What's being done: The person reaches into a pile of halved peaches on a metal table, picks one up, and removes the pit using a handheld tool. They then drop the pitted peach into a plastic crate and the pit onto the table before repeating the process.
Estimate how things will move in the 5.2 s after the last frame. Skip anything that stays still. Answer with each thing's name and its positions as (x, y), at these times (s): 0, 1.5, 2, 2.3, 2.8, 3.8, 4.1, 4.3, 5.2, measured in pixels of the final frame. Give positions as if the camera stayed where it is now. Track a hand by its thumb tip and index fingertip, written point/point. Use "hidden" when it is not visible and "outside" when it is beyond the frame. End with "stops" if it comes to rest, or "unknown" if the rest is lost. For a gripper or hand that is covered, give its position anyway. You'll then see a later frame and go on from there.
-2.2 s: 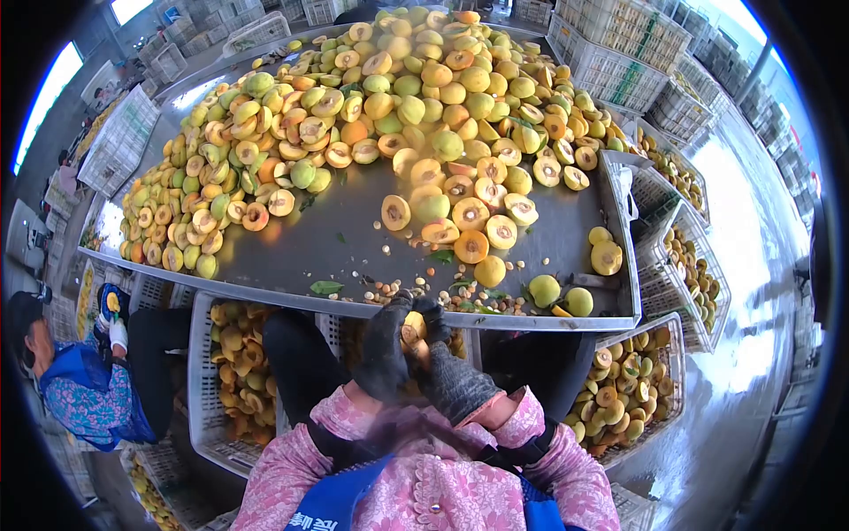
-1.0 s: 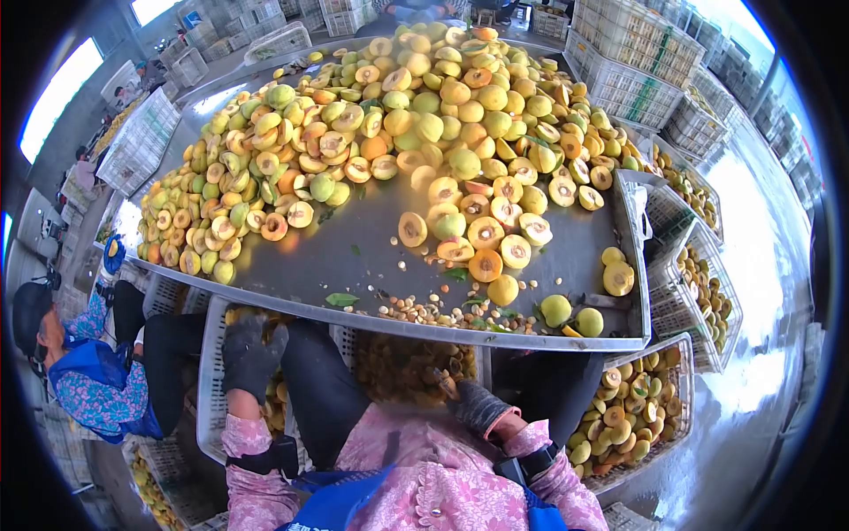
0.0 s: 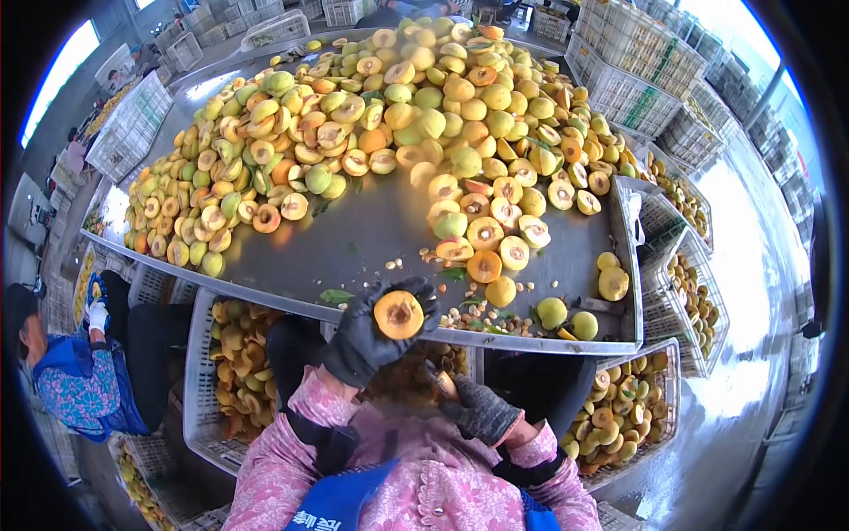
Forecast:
wooden-handled pitting tool: (442, 381) (419, 381) (420, 372) (410, 377) (404, 380) (394, 378) (392, 379) (393, 378) (400, 383)
orange-yellow peach half: (398, 315) (401, 370) (398, 365) (397, 362) (396, 367) (391, 363) (390, 361) (390, 360) (401, 366)
left hand: (390, 283)/(420, 280) (390, 353)/(406, 340) (395, 353)/(402, 333) (386, 347)/(401, 334) (397, 358)/(407, 346) (398, 364)/(395, 350) (397, 365)/(392, 349) (395, 363)/(393, 349) (401, 367)/(399, 351)
right hand: (447, 409)/(442, 396) (418, 412)/(412, 386) (405, 403)/(400, 385) (402, 410)/(399, 390) (401, 404)/(397, 373) (383, 405)/(395, 393) (382, 406)/(384, 393) (380, 404)/(380, 398) (395, 404)/(389, 400)

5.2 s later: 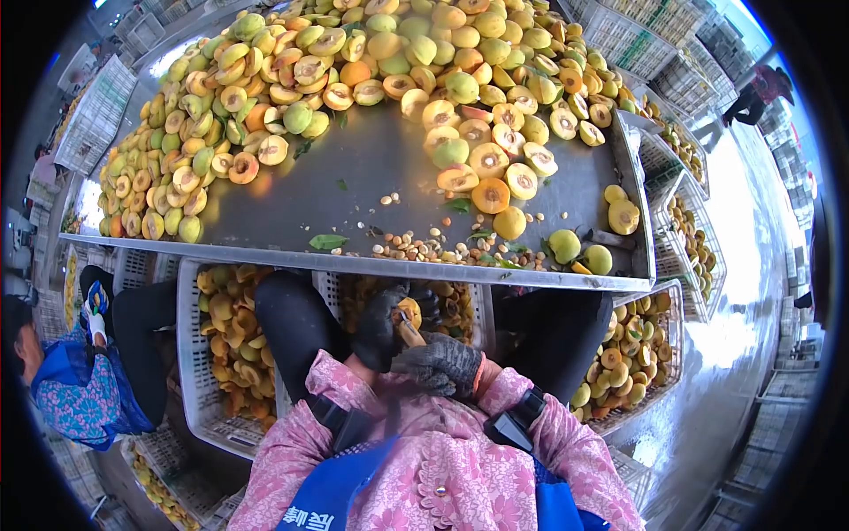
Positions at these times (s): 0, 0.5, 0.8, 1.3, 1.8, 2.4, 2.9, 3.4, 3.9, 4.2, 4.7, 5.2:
wooden-handled pitting tool: (410, 333) (420, 342) (442, 336) (447, 337) (463, 333) (490, 280) (466, 313) (450, 308) (447, 316) (443, 329) (443, 335) (465, 328)
orange-yellow peach half: (407, 313) (414, 320) (392, 323) hidden hidden hidden hidden hidden hidden hidden hidden hidden
orange-yellow peach half: (456, 178) (456, 178) (456, 178) (456, 178) (470, 190) (454, 283) (435, 291) (438, 292) (431, 290) (435, 302) (434, 302) (377, 304)
left hand: (407, 314)/(402, 297) (420, 318)/(418, 302) (404, 319)/(399, 295) (273, 258)/(266, 236) (481, 184)/(474, 177) (468, 276)/(473, 246) (452, 284)/(446, 250) (438, 276)/(448, 259) (419, 270)/(440, 268) (444, 306)/(439, 282) (430, 290)/(433, 280) (380, 289)/(383, 268)
right hand: (407, 358)/(399, 354) (424, 380)/(401, 364) (444, 365)/(435, 358) (445, 355)/(442, 340) (465, 350)/(464, 335) (462, 305)/(462, 268) (461, 349)/(462, 302) (435, 337)/(436, 286) (447, 348)/(434, 304) (444, 357)/(443, 338) (442, 365)/(433, 354) (460, 363)/(445, 352)

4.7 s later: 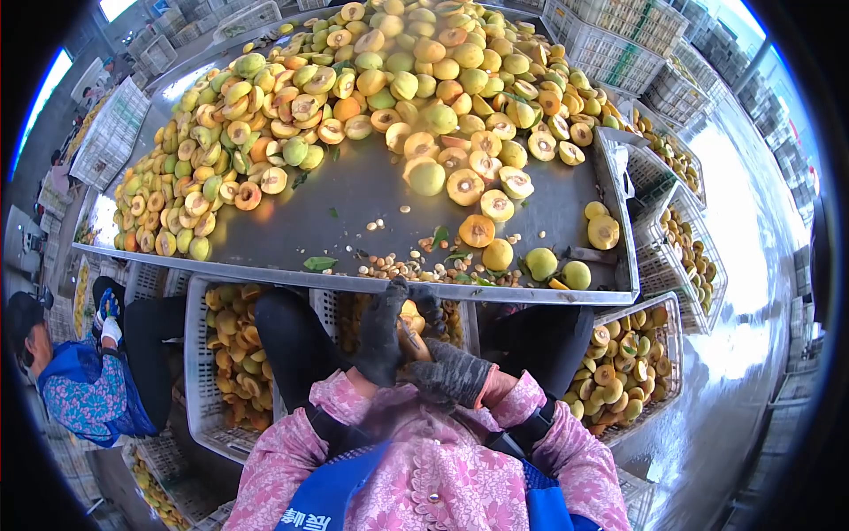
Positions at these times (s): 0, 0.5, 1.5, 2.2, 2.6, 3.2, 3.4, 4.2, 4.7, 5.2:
wooden-handled pitting tool: (413, 344) (431, 337) (471, 348) (442, 323) (437, 325) (424, 339) (421, 335) (431, 346) (445, 343) (460, 329)
orange-yellow peach half: (410, 316) (353, 314) hidden hidden hidden hidden hidden hidden hidden hidden
orange peach half: (476, 231) (476, 231) (489, 238) (414, 300) (419, 311) (415, 314) (415, 309) hidden hidden hidden
yellow peach half: (417, 169) (417, 169) (417, 169) (417, 169) (417, 169) (417, 169) (417, 169) (417, 169) (430, 162) (408, 218)
green-skinned peach half: (426, 178) (426, 178) (426, 178) (426, 178) (426, 178) (426, 178) (426, 178) (426, 178) (436, 186) (460, 228)
left hand: (403, 303)/(408, 296) (353, 300)/(355, 282) (497, 247)/(486, 236) (417, 282)/(437, 264) (427, 308)/(427, 278) (413, 320)/(413, 290) (416, 311)/(415, 283) (249, 292)/(240, 281) (434, 167)/(434, 154) (433, 234)/(435, 200)
right hand: (409, 370)/(404, 361) (426, 368)/(414, 359) (468, 368)/(476, 358) (442, 359)/(447, 341) (428, 352)/(423, 307) (424, 371)/(418, 345) (417, 370)/(413, 354) (431, 371)/(435, 356) (438, 363)/(439, 345) (457, 356)/(454, 339)

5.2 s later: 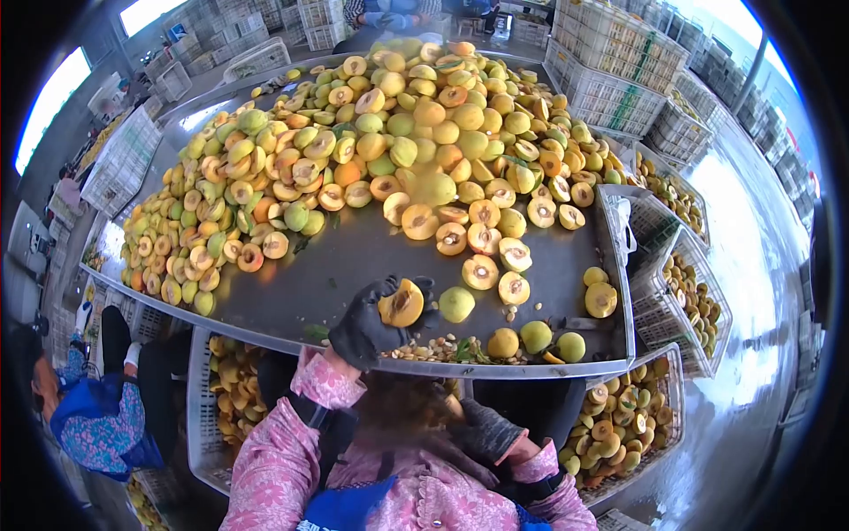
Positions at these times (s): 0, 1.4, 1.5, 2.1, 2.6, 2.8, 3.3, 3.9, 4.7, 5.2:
wooden-handled pitting tool: (451, 404) (414, 406) (413, 406) (400, 408) (393, 408) (391, 409) (385, 412) (384, 417) (438, 413) (479, 400)
yellow peach half: (401, 304) (403, 390) (402, 390) (393, 389) (387, 393) (385, 392) (384, 392) (385, 392) hidden hidden
green-skinned peach half: (456, 304) (456, 304) (456, 304) (456, 304) (456, 304) (456, 304) (456, 304) (456, 304) (456, 304) (436, 325)
left hand: (424, 322)/(427, 288) (404, 396)/(400, 369) (404, 399)/(401, 370) (389, 387)/(393, 371) (391, 397)/(387, 374) (392, 399)/(382, 373) (380, 390)/(378, 371) (381, 389)/(382, 377) (437, 309)/(435, 288) (435, 309)/(461, 308)
right hand: (447, 429)/(445, 412) (418, 438)/(412, 417) (416, 439)/(414, 419) (406, 435)/(394, 400) (401, 434)/(395, 408) (392, 433)/(382, 407) (377, 437)/(384, 417) (386, 442)/(377, 429) (430, 438)/(434, 423) (468, 423)/(462, 407)

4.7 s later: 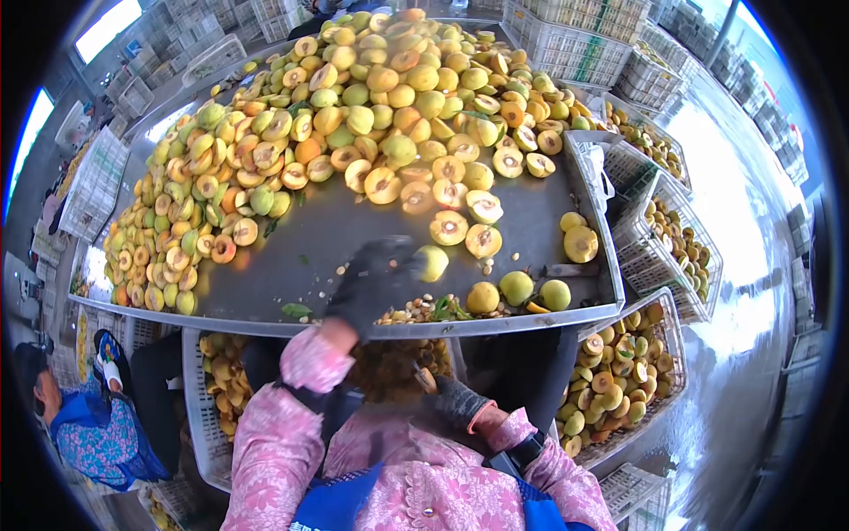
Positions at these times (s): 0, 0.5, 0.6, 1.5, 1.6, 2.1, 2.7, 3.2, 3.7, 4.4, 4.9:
wooden-handled pitting tool: (424, 378) (462, 358) (471, 340) (408, 375) (406, 378) (400, 373) (400, 377) (393, 389) (399, 389) (433, 377) (452, 371)
green-skinned peach half: (430, 263) (405, 283) (399, 307) (369, 347) (369, 352) (381, 358) (385, 360) (384, 364) (378, 371) hidden hidden
yellow peach half: (448, 228) (448, 228) (448, 228) (448, 228) (448, 228) (448, 228) (448, 228) (448, 228) (448, 228) (448, 228) (450, 255)
left hand: (406, 268)/(401, 246) (398, 264)/(427, 262) (405, 306)/(426, 287) (380, 347)/(388, 318) (367, 339)/(385, 313) (381, 353)/(382, 326) (384, 360)/(378, 337) (381, 364)/(380, 344) (376, 358)/(373, 342) (410, 236)/(408, 218) (459, 257)/(457, 236)
right hand: (420, 405)/(423, 390) (453, 383)/(446, 367) (453, 367)/(453, 348) (409, 400)/(414, 380) (408, 407)/(415, 385) (404, 405)/(403, 367) (406, 405)/(388, 373) (389, 418)/(382, 394) (402, 417)/(390, 403) (429, 409)/(433, 391) (447, 398)/(441, 389)

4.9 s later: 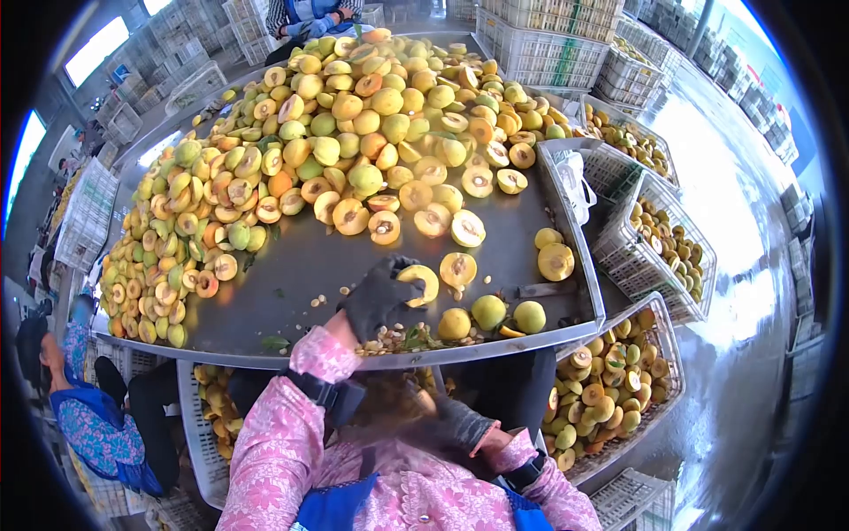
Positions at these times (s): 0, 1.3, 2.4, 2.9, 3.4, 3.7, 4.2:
wooden-handled pitting tool: (424, 398) (384, 394) (374, 402) (369, 407) (363, 412) (352, 414) (352, 414)
yellow peach half: (418, 284) (356, 390) (360, 389) (356, 393) (352, 398) (352, 395) (360, 390)
left hand: (422, 288)/(421, 266) (369, 393)/(364, 363) (361, 397)/(356, 373) (355, 393)/(355, 381) (355, 399)/(353, 382) (356, 398)/(349, 379) (346, 387)/(350, 374)
right hand: (420, 425)/(414, 416) (385, 422)/(378, 385) (376, 426)/(370, 406) (363, 430)/(366, 404) (357, 439)/(351, 411) (349, 439)/(347, 430) (354, 431)/(352, 436)

